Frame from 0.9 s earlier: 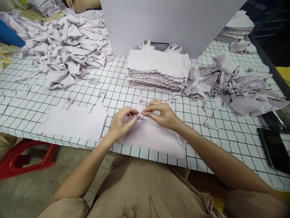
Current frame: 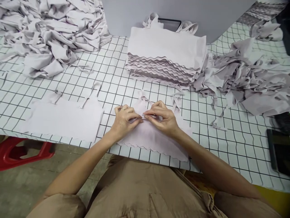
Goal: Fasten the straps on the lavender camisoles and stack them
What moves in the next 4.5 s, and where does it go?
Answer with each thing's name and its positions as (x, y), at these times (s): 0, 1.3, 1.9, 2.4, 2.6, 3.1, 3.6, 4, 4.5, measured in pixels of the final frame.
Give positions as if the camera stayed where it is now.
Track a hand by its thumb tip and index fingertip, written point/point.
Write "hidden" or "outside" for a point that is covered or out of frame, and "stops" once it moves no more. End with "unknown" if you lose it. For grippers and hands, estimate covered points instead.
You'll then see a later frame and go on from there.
lavender camisole: (153, 136) (156, 133) (155, 132) (158, 132) (163, 134) (171, 140) (189, 153) (180, 151) (176, 148)
left hand: (142, 119)/(141, 120) (141, 119)/(137, 119) (151, 113)/(151, 108) (178, 104)/(176, 103) (194, 99)/(182, 103) (219, 85)/(200, 83) (209, 114)/(210, 118) (213, 123)/(196, 118) (207, 119)/(191, 119)
right hand: (145, 115)/(142, 117) (141, 98)/(149, 102) (177, 88)/(181, 92) (177, 97)/(178, 100) (181, 96)/(181, 100) (192, 111)/(190, 116) (221, 113)/(222, 113) (210, 116)/(201, 119) (202, 118)/(193, 120)

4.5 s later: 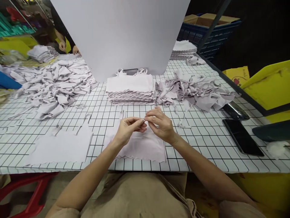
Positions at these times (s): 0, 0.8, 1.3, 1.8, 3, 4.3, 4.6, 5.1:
lavender camisole: hidden hidden hidden hidden hidden hidden (182, 89) outside
left hand: (146, 119)/(145, 122) (144, 137)/(143, 136) (145, 136)/(143, 138) (144, 135)/(143, 137) (145, 137)/(142, 133) (117, 136)/(119, 128) (136, 138)/(142, 130) (190, 72)/(183, 62)
right hand: (148, 120)/(143, 122) (146, 129)/(146, 132) (144, 132)/(143, 135) (143, 133)/(143, 135) (147, 108)/(151, 112) (187, 99)/(188, 99) (179, 83)/(175, 84) unknown

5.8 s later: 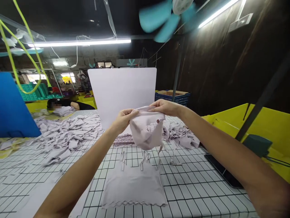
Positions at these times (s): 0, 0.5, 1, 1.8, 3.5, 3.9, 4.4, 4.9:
lavender camisole: (147, 128) (143, 137) (126, 131) (134, 130) (130, 115) (133, 162) (133, 178) (132, 179)
left hand: (141, 111)/(141, 115) (131, 125)/(127, 125) unknown
right hand: (147, 111)/(146, 114) (146, 120)/(147, 121) (134, 123)/(133, 126) (139, 110)/(140, 112) (147, 115)/(148, 111) (154, 160)/(154, 162) (156, 197)/(150, 181) (136, 159)/(134, 160)

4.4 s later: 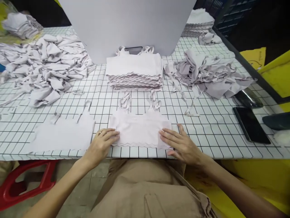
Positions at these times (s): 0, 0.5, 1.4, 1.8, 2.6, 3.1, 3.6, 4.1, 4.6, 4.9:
lavender camisole: (140, 130) (139, 129) (139, 130) (139, 130) (140, 130) (146, 130) (144, 131) (139, 137) (141, 139) (138, 138)
left hand: (108, 136)/(120, 135) (121, 122)/(119, 120) (111, 137)/(114, 135) (108, 137)/(111, 137) (121, 135)/(123, 121) (127, 119)/(132, 117) (127, 119)/(131, 117) (124, 111)/(130, 112) (126, 110)/(131, 109) (123, 108)/(129, 111)
right hand: (166, 149)/(160, 134) (144, 110)/(141, 111) (164, 132)/(168, 137) (167, 134)/(170, 139) (157, 138)/(158, 120) (127, 90)/(124, 93) (122, 79)/(122, 76) (110, 103)/(105, 105) (118, 130)/(126, 130) (121, 127)/(125, 130)

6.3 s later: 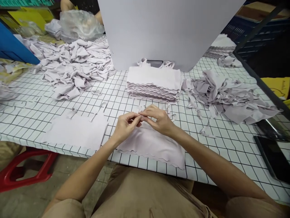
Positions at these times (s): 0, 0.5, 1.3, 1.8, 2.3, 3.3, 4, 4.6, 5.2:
lavender camisole: (153, 142) (151, 142) (151, 142) (150, 143) (152, 142) (156, 141) (162, 142) (169, 146) (158, 143)
left hand: (142, 117)/(143, 119) (143, 130)/(140, 129) (142, 128)/(142, 130) (143, 128)/(142, 131) (142, 128)/(140, 131) (139, 135)/(147, 122) (182, 101)/(179, 112) (182, 128)/(176, 129) (161, 135)/(161, 130)
right hand: (143, 117)/(138, 116) (144, 122)/(143, 124) (143, 126)/(142, 129) (144, 126)/(142, 129) (144, 126)/(149, 131) (176, 117)/(173, 116) (180, 109)/(176, 112) (181, 127)/(175, 124) (174, 129)/(173, 130)

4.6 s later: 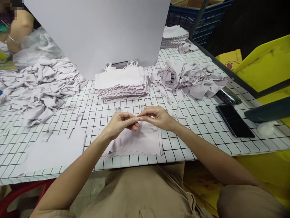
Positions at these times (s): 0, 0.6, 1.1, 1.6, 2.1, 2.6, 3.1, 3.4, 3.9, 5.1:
lavender camisole: (135, 139) (133, 139) (132, 139) (130, 139) (130, 138) stops
left hand: (141, 119)/(140, 121) (138, 130)/(136, 125) (138, 130)/(135, 128) (138, 128)/(136, 129) (138, 128)/(137, 131) (137, 128)/(137, 132) (137, 129)/(137, 133) (137, 129)/(137, 133) (137, 129)/(136, 134) (137, 129)/(138, 132)
right hand: (141, 118)/(138, 117) (143, 121)/(142, 123) (140, 124)/(141, 126) (141, 124)/(142, 126) (138, 124)/(139, 127) (137, 126)/(138, 129) stops

